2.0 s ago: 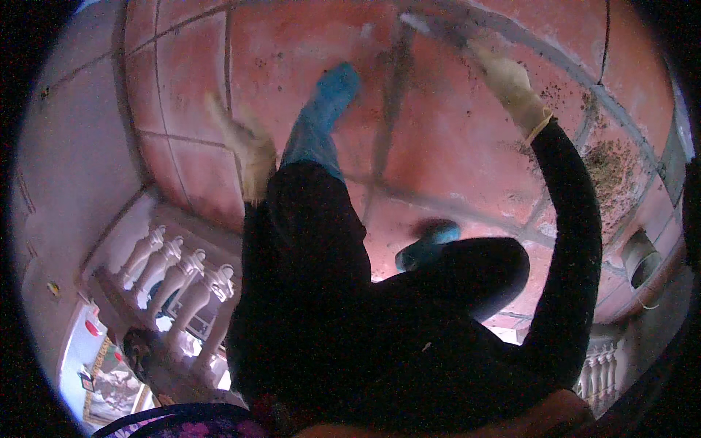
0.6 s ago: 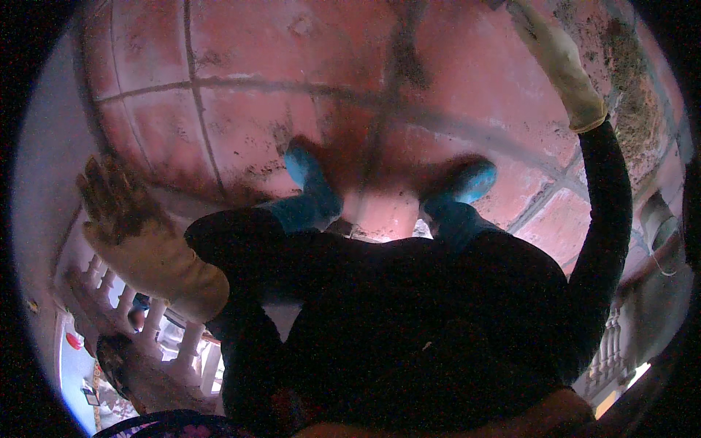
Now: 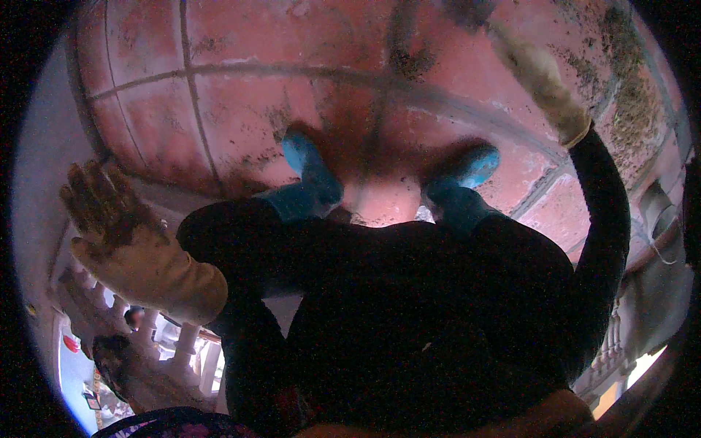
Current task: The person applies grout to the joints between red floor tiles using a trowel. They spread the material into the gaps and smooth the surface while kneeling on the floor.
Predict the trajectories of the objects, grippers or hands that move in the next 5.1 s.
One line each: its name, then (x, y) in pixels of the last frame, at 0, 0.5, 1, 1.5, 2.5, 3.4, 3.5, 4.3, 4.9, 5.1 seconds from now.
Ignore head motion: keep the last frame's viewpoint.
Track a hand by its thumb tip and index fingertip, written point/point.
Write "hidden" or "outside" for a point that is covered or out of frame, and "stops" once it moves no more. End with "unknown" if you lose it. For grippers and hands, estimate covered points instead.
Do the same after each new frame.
pointed metal trowel: (469, 11) (473, 22) (472, 28) (488, 31) (474, 49) (489, 14) (483, 19) (471, 36) (449, 46) (432, 121)
left hand: (74, 237)/(72, 184) (74, 232)/(70, 161) unknown
right hand: (502, 57)/(489, 28) (499, 68)/(491, 46) (498, 66)/(489, 43) (504, 66)/(499, 39) (500, 93)/(487, 68) (511, 33)/(506, 10) (509, 45)/(504, 20) (500, 70)/(494, 46) (487, 87)/(472, 62) (480, 126)/(460, 110)

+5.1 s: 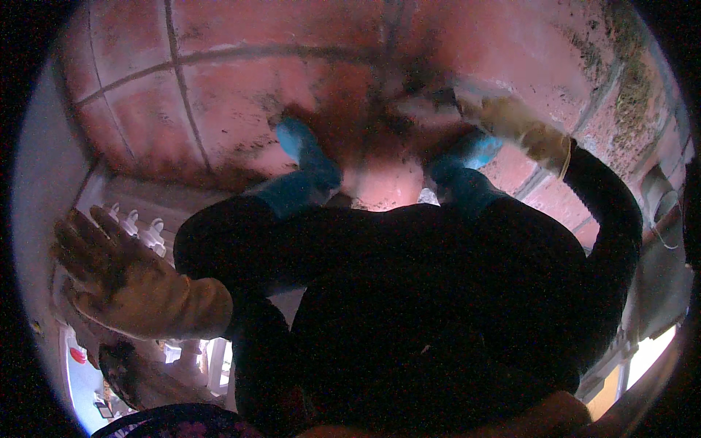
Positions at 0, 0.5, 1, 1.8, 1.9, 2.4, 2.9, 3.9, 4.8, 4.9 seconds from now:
pointed metal trowel: (433, 102) (430, 117) hidden outside outside (426, 33) (414, 70) (342, 141) (420, 100) (381, 77)
left hand: (73, 285)/(55, 227) (78, 147)/(61, 109) outside unknown

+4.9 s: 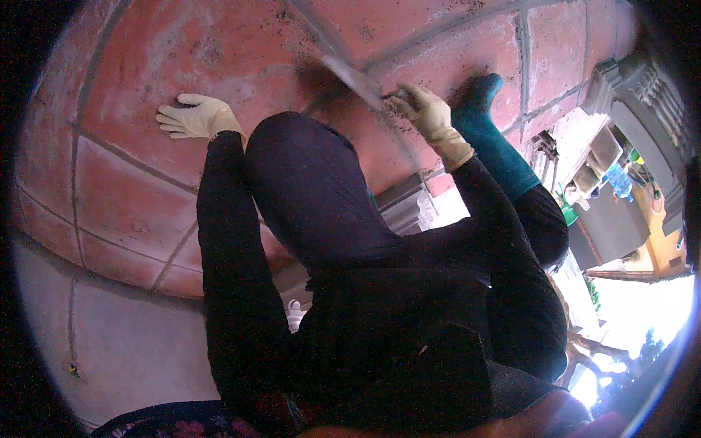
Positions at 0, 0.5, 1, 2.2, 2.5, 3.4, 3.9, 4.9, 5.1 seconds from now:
pointed metal trowel: (359, 83) (425, 63) (464, 70) (510, 93) (510, 100) (517, 136) (484, 149) (497, 120) (491, 111)
left hand: (179, 96)/(161, 109) (178, 96)/(161, 109) (175, 98)/(158, 111) (483, 5)/outside outside (490, 66)/(499, 72) (483, 103)/(488, 111) (560, 13)/(572, 13) (556, 26)/(566, 21)
right hand: (403, 97)/(409, 83) (439, 109)/(443, 98) (458, 105)/(467, 101) (505, 112)/(501, 108) (506, 120)/(503, 116) (509, 139)/(505, 140) (478, 142)/(474, 150) (483, 119)/(488, 124) (478, 115)/(485, 120)

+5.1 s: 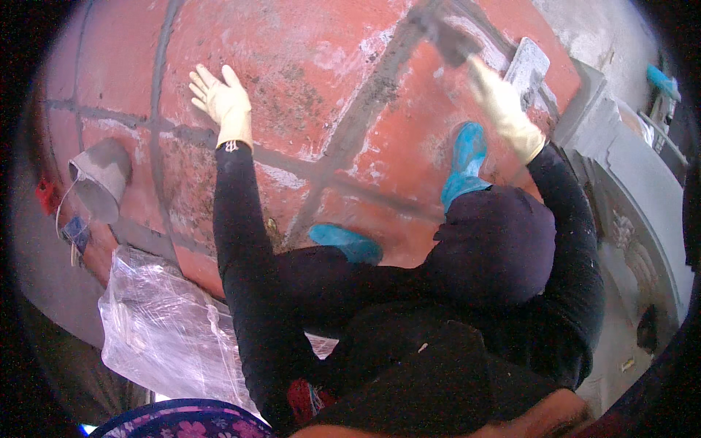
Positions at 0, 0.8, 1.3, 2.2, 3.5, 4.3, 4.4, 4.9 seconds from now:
pointed metal trowel: (451, 42) (447, 74) (416, 105) (470, 53) (390, 145) (446, 103) (437, 108) (424, 115)
right hand: (472, 82)/(472, 58) (464, 115)/(465, 90) (449, 139)/(442, 113) (483, 80)/(485, 57) (430, 158)/(420, 137) (454, 127)/(458, 105) (449, 134)/(453, 112) (435, 145)/(436, 123)

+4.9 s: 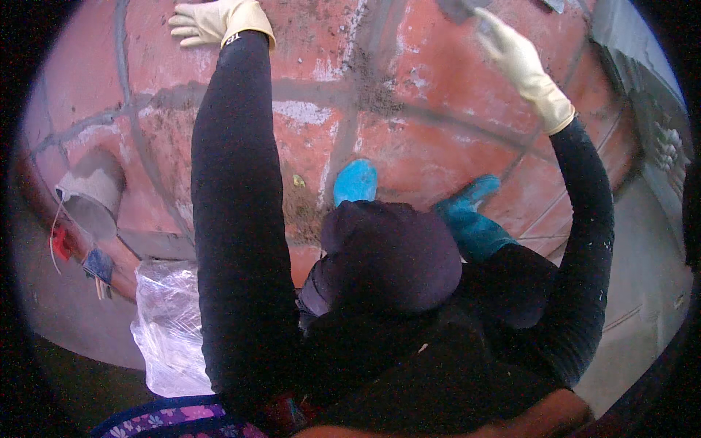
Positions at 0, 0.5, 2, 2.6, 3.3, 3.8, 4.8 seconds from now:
pointed metal trowel: (457, 9) (466, 20) (403, 88) outside (409, 74) (371, 138) outside
left hand: outside/(179, 8) (247, 131)/(217, 129) unknown
right hand: (480, 42)/(475, 16) (478, 58)/(477, 32) (446, 112)/(436, 88) (467, 14)/outside (446, 98)/(433, 74) (424, 139)/(407, 123) outside

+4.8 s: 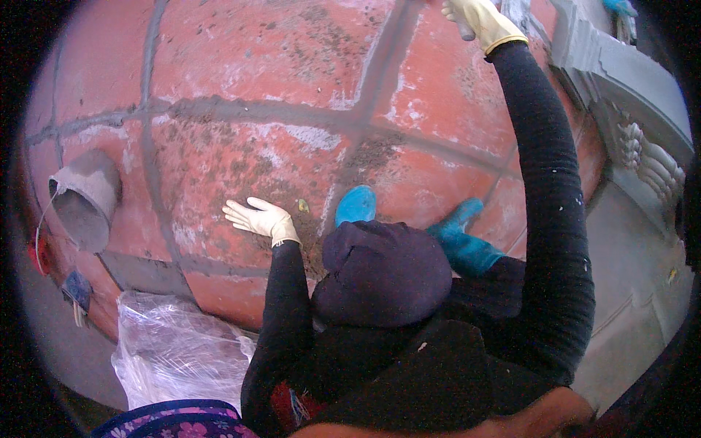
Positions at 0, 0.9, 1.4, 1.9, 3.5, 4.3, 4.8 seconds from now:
pointed metal trowel: (464, 26) (421, 17) (406, 61) (395, 96) (403, 85) (539, 44) (525, 61)
right hand: outside (432, 33)/(431, 31) (418, 85)/(420, 75) (405, 126)/(409, 112) (417, 112)/(429, 86) (526, 61)/(527, 60) (511, 79)/(512, 78)

